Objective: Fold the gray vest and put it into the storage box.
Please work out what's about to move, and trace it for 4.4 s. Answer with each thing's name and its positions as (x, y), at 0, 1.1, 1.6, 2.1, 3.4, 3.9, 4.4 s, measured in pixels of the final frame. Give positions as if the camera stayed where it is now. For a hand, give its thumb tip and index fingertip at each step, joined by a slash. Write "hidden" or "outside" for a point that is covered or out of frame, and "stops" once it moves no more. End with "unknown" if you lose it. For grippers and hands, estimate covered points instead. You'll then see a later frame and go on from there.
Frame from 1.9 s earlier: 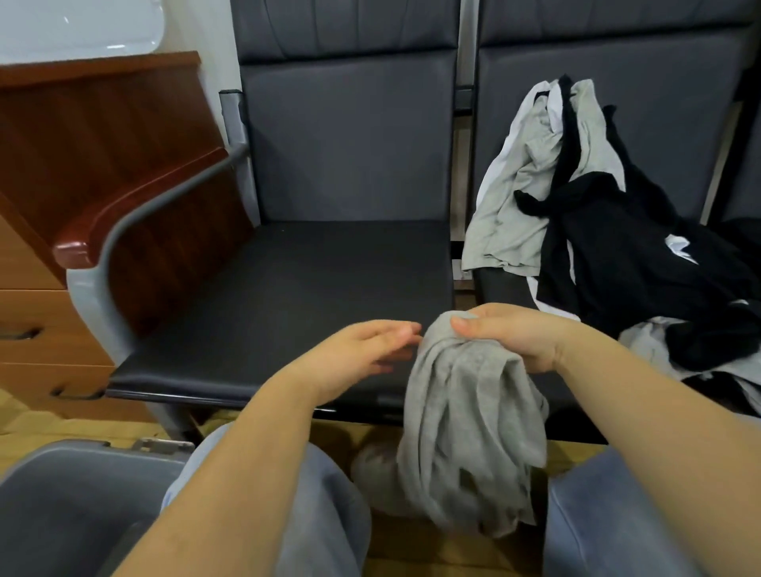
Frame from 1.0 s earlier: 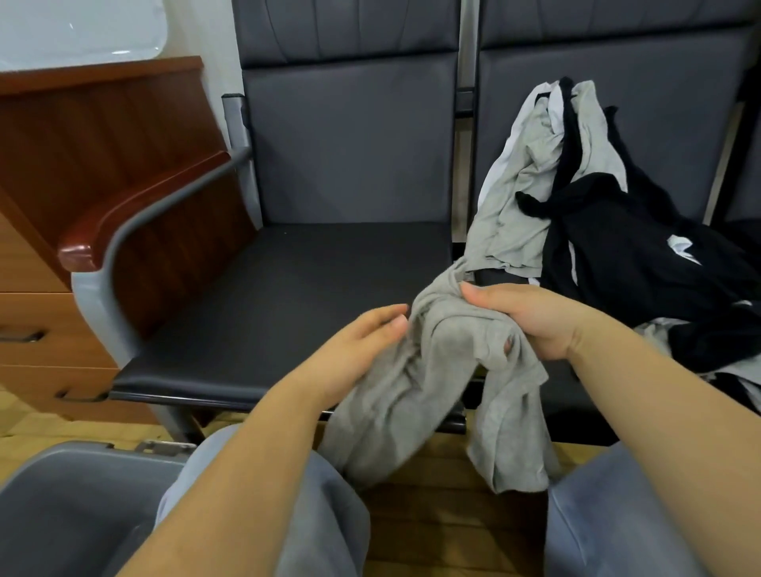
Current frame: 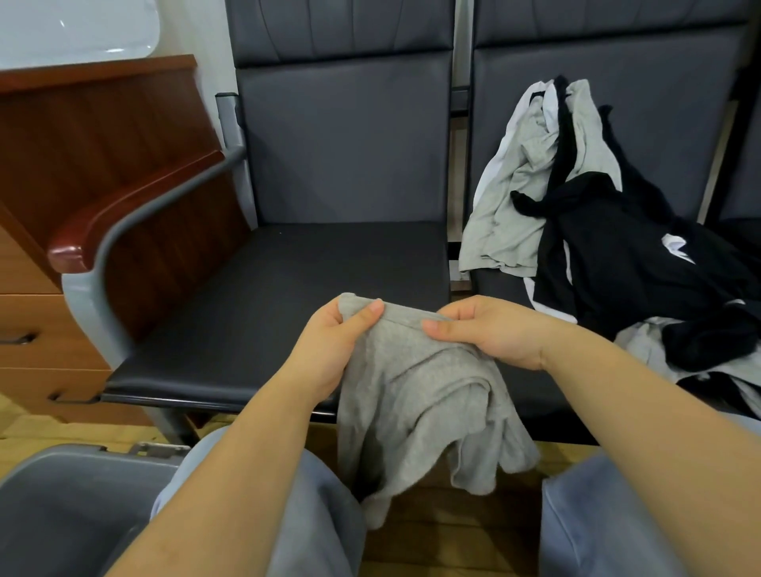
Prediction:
gray vest: (422, 393) (426, 406) (422, 393) (446, 412) (403, 420) (397, 418) (394, 410)
left hand: (380, 302)/(382, 308) (396, 306)/(398, 323) (380, 316)/(390, 325) (406, 306)/(424, 311) (262, 281)/(281, 312) (263, 282)/(278, 310) (265, 275)/(287, 304)
right hand: (417, 330)/(418, 350) (467, 340)/(438, 333) (456, 297)/(439, 311) (414, 313)/(408, 338) (499, 360)/(528, 337) (489, 315)/(468, 327) (510, 271)/(490, 263)

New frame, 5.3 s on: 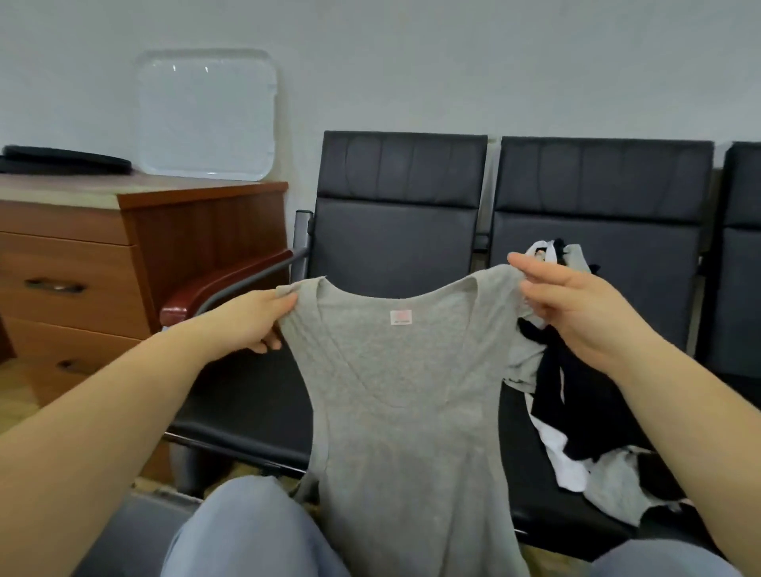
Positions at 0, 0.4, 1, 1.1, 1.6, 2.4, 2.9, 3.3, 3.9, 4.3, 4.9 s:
gray vest: (407, 434) (392, 440) (395, 445) (393, 434) (388, 413) (387, 438) (382, 448) (383, 447) (396, 453) (401, 459) (386, 466)
left hand: (298, 290)/(306, 302) (325, 328)/(334, 322) (366, 384)/(352, 354) (365, 375)/(351, 346) (369, 351)/(356, 332) (325, 394)/(312, 383) (310, 391)/(292, 382) (320, 389)/(295, 395) (324, 395)/(304, 407) (341, 403)/(319, 417) (293, 396)/(280, 417)
right hand: (518, 287)/(505, 257) (443, 349)/(456, 302) (413, 375)/(425, 350) (411, 367)/(420, 346) (414, 346)/(423, 333) (440, 387)/(447, 392) (445, 397)/(457, 391) (439, 395)/(461, 404) (450, 390)/(466, 423) (451, 409)/(467, 433) (454, 392)/(456, 410)

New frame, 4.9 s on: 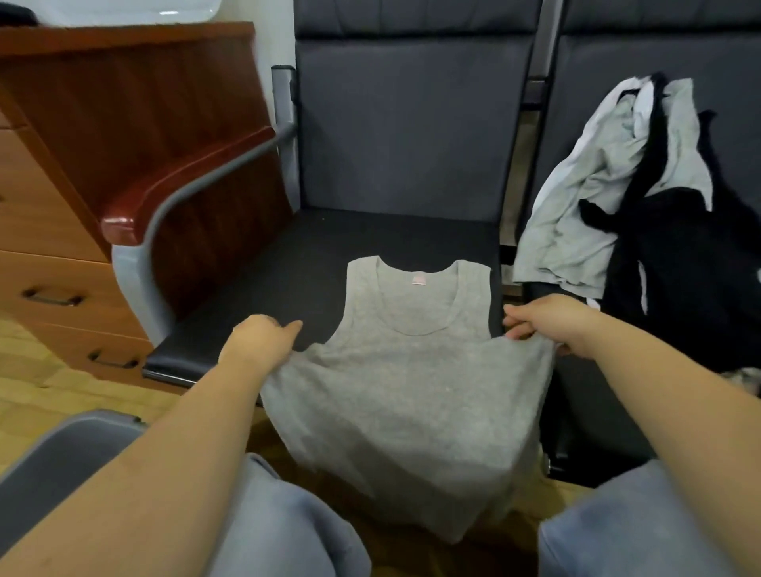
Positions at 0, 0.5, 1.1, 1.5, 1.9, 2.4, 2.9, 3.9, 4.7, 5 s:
gray vest: (416, 399) (435, 392) (456, 414) (449, 405) (429, 412) (422, 421) (415, 421) (409, 418) (416, 411) (414, 399)
left hand: (294, 322)/(282, 347) (421, 305)/(425, 319) (466, 343)/(449, 346) (396, 323)/(399, 330) (363, 292)/(354, 307) (331, 284)/(326, 298) (276, 277)/(262, 297) (179, 265)/(186, 241) (121, 244)/(126, 210) (131, 248)/(125, 218)
right hand: (502, 308)/(502, 328) (454, 293)/(446, 321) (503, 282)/(503, 314) (579, 264)/(552, 295) (460, 371)/(474, 366) (528, 406)/(503, 323) (589, 363)/(630, 370) (708, 244)/(657, 239) outside/(743, 169) (759, 197)/(727, 158)

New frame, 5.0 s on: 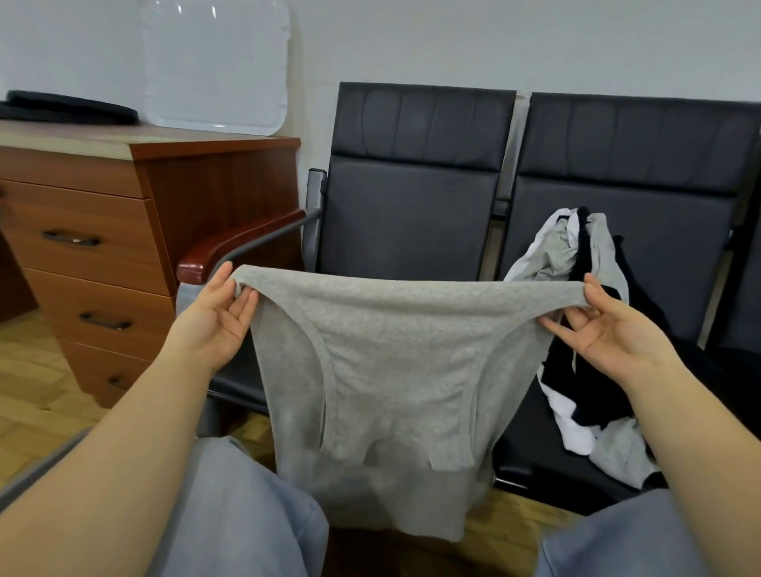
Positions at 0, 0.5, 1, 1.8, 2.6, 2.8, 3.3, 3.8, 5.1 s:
gray vest: (398, 393) (383, 365) (381, 352) (373, 352) (369, 369) (363, 368) (382, 369) (384, 371) (434, 370)
left hand: (233, 282)/(234, 264) (262, 282)/(259, 268) (275, 280)/(275, 269) (256, 300)/(260, 282) (275, 383)/(266, 393) (280, 390)/(264, 394) (267, 388)/(266, 400) (270, 364)/(264, 386) (424, 309)/(429, 310)
right hand: (583, 287)/(579, 267) (507, 267)/(516, 264) (476, 274)/(484, 269) (504, 305)/(509, 289) (449, 379)/(442, 378) (382, 377)/(376, 377) (265, 410)/(271, 375) (286, 375)/(293, 380) (480, 351)/(481, 364)

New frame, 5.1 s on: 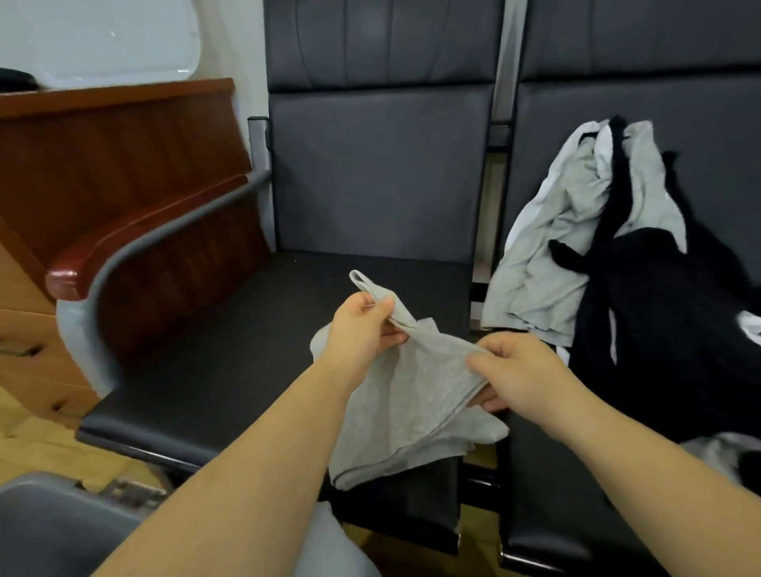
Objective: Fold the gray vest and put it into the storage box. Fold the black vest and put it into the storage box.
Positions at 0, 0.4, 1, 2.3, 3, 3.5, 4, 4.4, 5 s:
gray vest: (404, 393) (413, 407) (398, 392) (343, 399) (113, 460) outside outside outside outside
left hand: (387, 300)/(395, 301) (439, 342)/(441, 330) (353, 370)/(310, 357) (231, 409)/(243, 356) outside outside outside outside (143, 499)/(163, 477)
right hand: (469, 360)/(472, 380) (490, 389)/(483, 394) (442, 390)/(456, 388) (349, 390)/(342, 343) (90, 446)/(67, 395) (41, 563)/outside outside outside (178, 502)/(172, 480)

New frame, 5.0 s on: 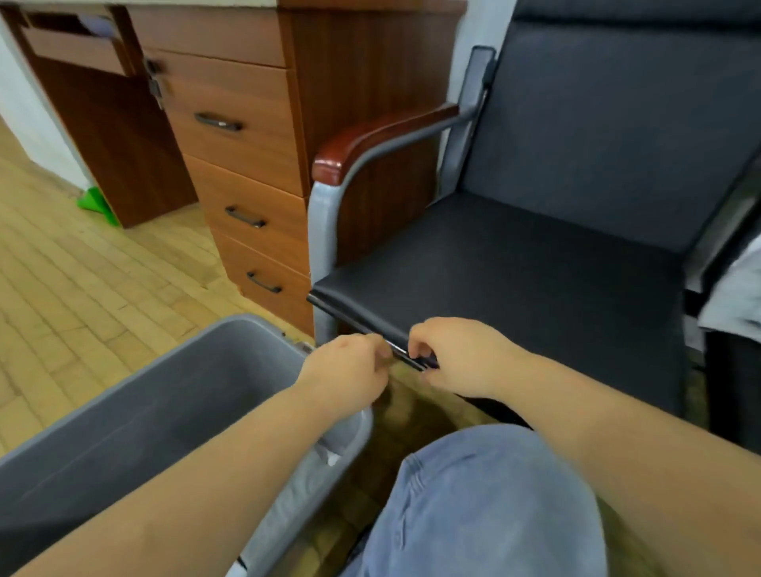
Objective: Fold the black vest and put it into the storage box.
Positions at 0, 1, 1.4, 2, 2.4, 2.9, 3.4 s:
left hand: (383, 359)/(390, 349) outside outside outside outside outside outside
right hand: (415, 372)/(407, 353) outside outside outside outside outside outside

